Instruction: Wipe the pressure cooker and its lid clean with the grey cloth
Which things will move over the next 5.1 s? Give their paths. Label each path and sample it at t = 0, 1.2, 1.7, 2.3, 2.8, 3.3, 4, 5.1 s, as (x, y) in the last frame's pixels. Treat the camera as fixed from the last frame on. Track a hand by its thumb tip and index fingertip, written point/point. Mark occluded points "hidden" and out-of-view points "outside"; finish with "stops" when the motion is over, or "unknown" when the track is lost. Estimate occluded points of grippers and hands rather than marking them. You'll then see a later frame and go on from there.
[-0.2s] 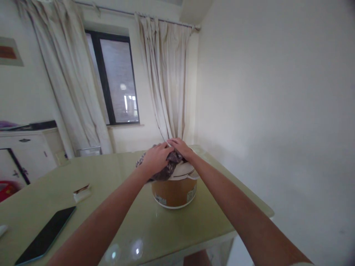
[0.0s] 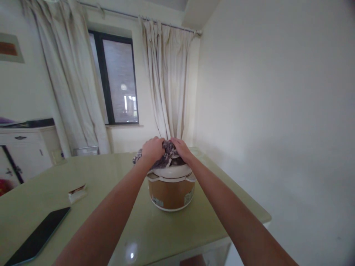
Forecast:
grey patterned cloth: (162, 157) (148, 163) (152, 156) (150, 164) (152, 164) (150, 166) (172, 171) (155, 196)
left hand: (161, 147)/(164, 145) (173, 159)/(166, 156) (164, 149)/(164, 148) (165, 155)/(163, 154) (163, 149)/(163, 147) (177, 164)/(176, 164) (206, 175)/(211, 167) (172, 195)/(177, 187)
right hand: (171, 137)/(167, 142) (170, 137)/(168, 144) (169, 139)/(168, 145) (170, 138)/(168, 144) (171, 137)/(168, 144) (167, 142)/(168, 147) (167, 144)/(170, 148) (168, 139)/(165, 144)

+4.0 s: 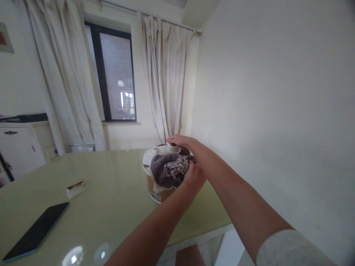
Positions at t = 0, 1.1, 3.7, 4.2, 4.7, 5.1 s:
grey patterned cloth: (171, 169) (154, 193) (181, 194) (164, 171) (168, 161) (159, 158)
left hand: (204, 173)/(209, 166) (171, 192)/(176, 184) (191, 193)/(198, 192) (163, 175)/(168, 164) (191, 174)/(193, 168) (154, 155)/(159, 149)

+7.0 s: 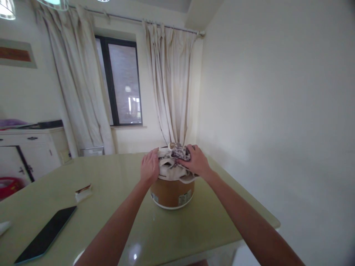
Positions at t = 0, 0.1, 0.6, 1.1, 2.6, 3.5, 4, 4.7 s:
grey patterned cloth: (179, 160) (182, 152) (176, 158) (178, 149) (190, 168) (162, 204) (199, 183) (182, 158)
right hand: (176, 161)/(184, 150) (182, 153)/(188, 146) (173, 167)/(178, 157) (181, 147)/(182, 141) (189, 168)/(190, 162) (159, 213)/(157, 210) (199, 173)/(197, 172) (178, 155)/(181, 150)

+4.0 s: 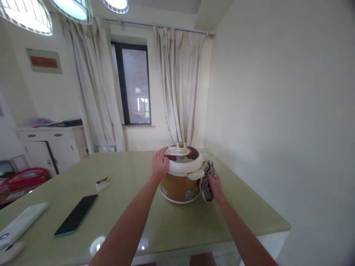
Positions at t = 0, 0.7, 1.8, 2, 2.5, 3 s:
grey patterned cloth: (207, 181) (190, 157) (190, 159) (188, 162) (180, 166) (195, 173)
white pressure cooker lid: (182, 158) (182, 158) (182, 158) (182, 158) (182, 158) (171, 158)
left hand: (164, 158)/(168, 148) (165, 158)/(168, 148) (164, 157)/(168, 148) (163, 157)/(167, 147) (179, 169)/(172, 150) (195, 173)/(192, 159)
right hand: (207, 171)/(205, 171) (187, 153)/(190, 149) (186, 159)/(190, 155) (186, 160)/(188, 156) (168, 152)/(169, 142) (174, 150)/(178, 143)

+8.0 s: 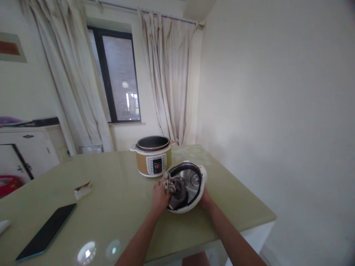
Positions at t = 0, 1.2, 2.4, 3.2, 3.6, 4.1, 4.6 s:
grey patterned cloth: (175, 190) (180, 185) (176, 182) (175, 179) (177, 190) (167, 185) (185, 184)
white pressure cooker lid: (186, 187) (173, 184) stops
left hand: (168, 192)/(169, 183) (174, 189)/(183, 181) (166, 183)/(152, 172) (155, 183)/(155, 176) stops
right hand: (190, 181)/(189, 175) (192, 188)/(195, 174) (194, 187)/(198, 172) (163, 172)/(165, 166) (174, 195)/(174, 186) (158, 179)/(159, 171) (180, 178)/(179, 180)

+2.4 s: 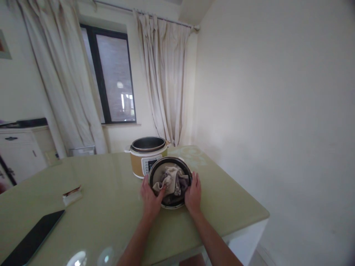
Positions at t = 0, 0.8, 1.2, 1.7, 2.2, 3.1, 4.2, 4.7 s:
grey patterned cloth: (172, 183) (171, 180) (173, 191) (162, 186) (181, 184) (182, 181) (174, 190) (170, 173)
left hand: (162, 184)/(148, 173) (151, 185)/(150, 178) stops
right hand: (190, 188)/(194, 172) (158, 173)/(161, 167) (170, 196)/(170, 188) (154, 180)/(155, 172) (176, 179)/(175, 181) (180, 180)/(177, 176) (178, 205)/(167, 195) (170, 180)/(165, 169)

